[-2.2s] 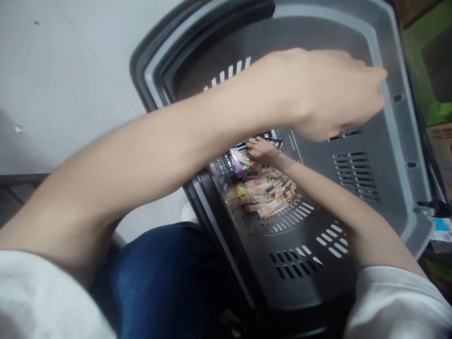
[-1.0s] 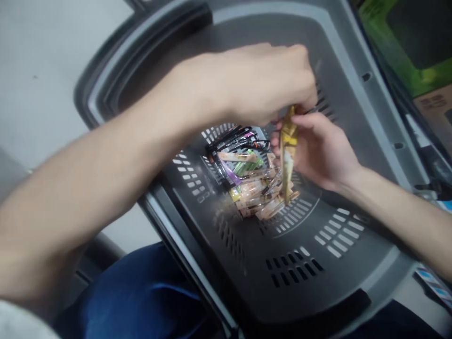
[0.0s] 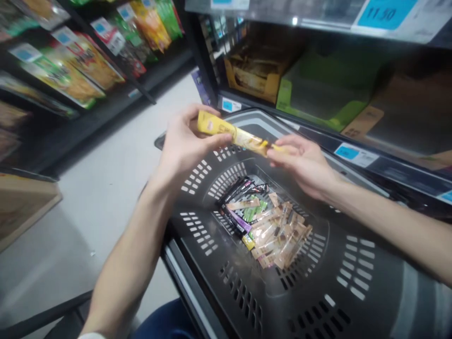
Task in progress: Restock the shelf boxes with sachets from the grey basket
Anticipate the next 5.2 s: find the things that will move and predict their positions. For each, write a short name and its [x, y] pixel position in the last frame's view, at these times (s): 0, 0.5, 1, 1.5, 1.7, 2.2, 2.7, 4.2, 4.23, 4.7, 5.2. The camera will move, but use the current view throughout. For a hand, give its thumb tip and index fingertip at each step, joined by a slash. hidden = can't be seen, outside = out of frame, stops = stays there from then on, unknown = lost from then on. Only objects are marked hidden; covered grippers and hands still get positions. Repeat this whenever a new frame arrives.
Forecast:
yellow milk tea sachet: [237, 136] [262, 146] [268, 150] [273, 150] [273, 150] [268, 154] [269, 152] [291, 145] [294, 147] [256, 162] hidden
left hand: [239, 138]/[227, 119] [267, 166]/[258, 152] [268, 171]/[261, 154] [272, 169]/[266, 159] [273, 165]/[266, 161] [268, 164]/[264, 163] [269, 164]/[264, 161] [262, 166]/[278, 169] [260, 164]/[280, 165] [263, 150]/[270, 151] [300, 235]/[310, 229]
right hand: [265, 153]/[276, 147] [255, 168]/[259, 169] [262, 164]/[274, 169] [266, 164]/[280, 168] [267, 164]/[277, 168] [267, 158]/[271, 168] [267, 161]/[268, 163] [274, 153]/[285, 179] [275, 153]/[289, 182] [278, 164]/[281, 155] unknown

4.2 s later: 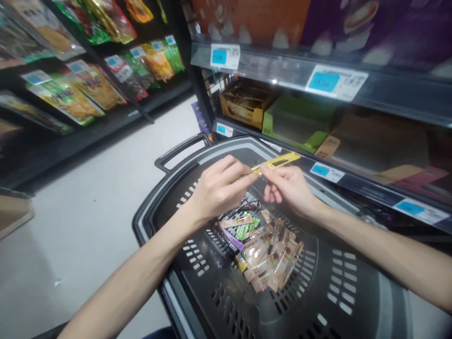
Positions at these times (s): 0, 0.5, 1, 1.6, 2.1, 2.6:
yellow milk tea sachet: [270, 165] [241, 177] hidden hidden hidden hidden
left hand: [245, 178]/[260, 179] [245, 167]/[250, 168] [268, 228]/[278, 226] [268, 220]/[268, 226] [263, 216]/[263, 222] [260, 211]/[265, 219]
right hand: [256, 169]/[269, 194] [260, 179]/[262, 171] unknown

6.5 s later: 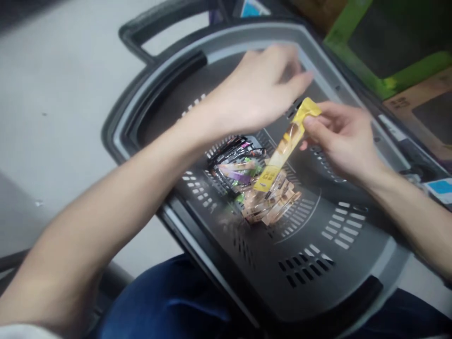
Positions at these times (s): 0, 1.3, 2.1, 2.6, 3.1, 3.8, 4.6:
yellow milk tea sachet: [286, 146] [327, 114] [328, 114] [325, 113] [329, 108] [331, 115] [348, 79]
right hand: [298, 120]/[297, 119] [324, 135]/[321, 139] [340, 111]/[332, 129] [329, 114]/[325, 124] [330, 112]/[326, 118] [349, 93]/[337, 111] [363, 81]/[351, 98]

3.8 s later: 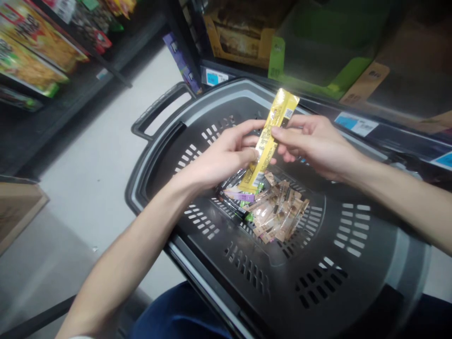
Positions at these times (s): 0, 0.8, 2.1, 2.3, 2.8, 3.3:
yellow milk tea sachet: [268, 141] [270, 115] [277, 131] [270, 124] [246, 100] [219, 97]
left hand: [267, 153]/[279, 130] [237, 114]/[233, 106] [257, 149]/[263, 139] [241, 125]/[250, 125] [187, 99]/[215, 85] [169, 82]/[197, 70]
right hand: [266, 128]/[274, 136] [281, 113]/[286, 122] [291, 130]/[296, 126] [285, 123]/[285, 124] [276, 121]/[296, 105] [229, 109]/[232, 110]

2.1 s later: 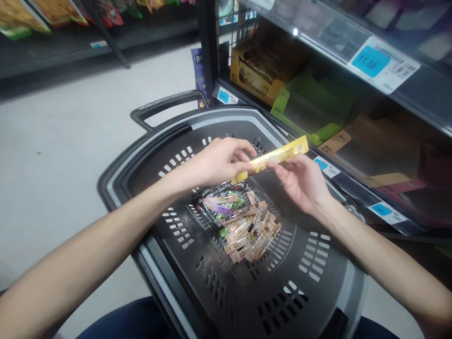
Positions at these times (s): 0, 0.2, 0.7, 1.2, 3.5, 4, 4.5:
yellow milk tea sachet: [272, 158] [268, 151] [255, 128] [237, 119] hidden hidden hidden
left hand: [253, 169]/[258, 161] [244, 145]/[251, 147] [209, 111]/[235, 109] [201, 95]/[226, 94] [196, 88]/[206, 61] [194, 87]/[204, 62] [193, 92]/[203, 66]
right hand: [282, 160]/[287, 158] [279, 154]/[279, 154] [274, 150]/[290, 143] [240, 130]/[241, 132] unknown

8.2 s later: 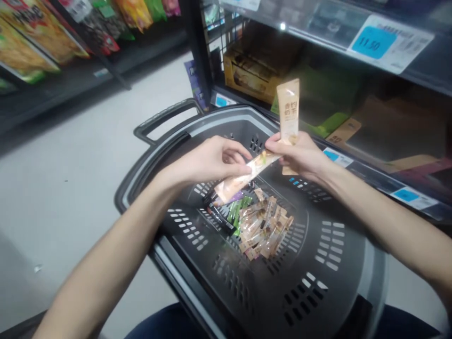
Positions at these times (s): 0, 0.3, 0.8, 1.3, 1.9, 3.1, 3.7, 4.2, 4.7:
beige milk tea sachet: [246, 175] [249, 143] [246, 143] [249, 153] [244, 150] [229, 152] [246, 167] [272, 138] [297, 151]
beige milk tea sachet: [289, 125] [302, 123] [276, 154] [275, 159] [272, 160] [274, 164] [267, 171] [279, 157] [318, 171]
left hand: [253, 174]/[254, 164] [252, 158]/[245, 142] [250, 138]/[242, 129] [253, 143]/[249, 139] [246, 140]/[247, 132] [229, 103]/[250, 128] [262, 147]/[259, 153] [277, 175]/[264, 177] unknown
right hand: [262, 146]/[269, 144] [270, 130]/[280, 138] [248, 174]/[262, 169] [280, 131]/[252, 156] [273, 133]/[250, 155] [269, 139]/[263, 151] [255, 159]/[251, 172] [272, 136]/[268, 140] [273, 182]/[244, 173]

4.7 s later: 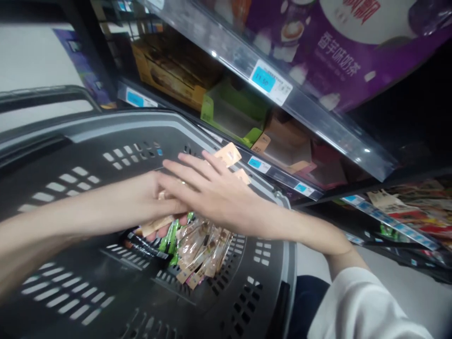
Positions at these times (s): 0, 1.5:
right hand: [199, 193]/[162, 187] [273, 152]/[272, 146]

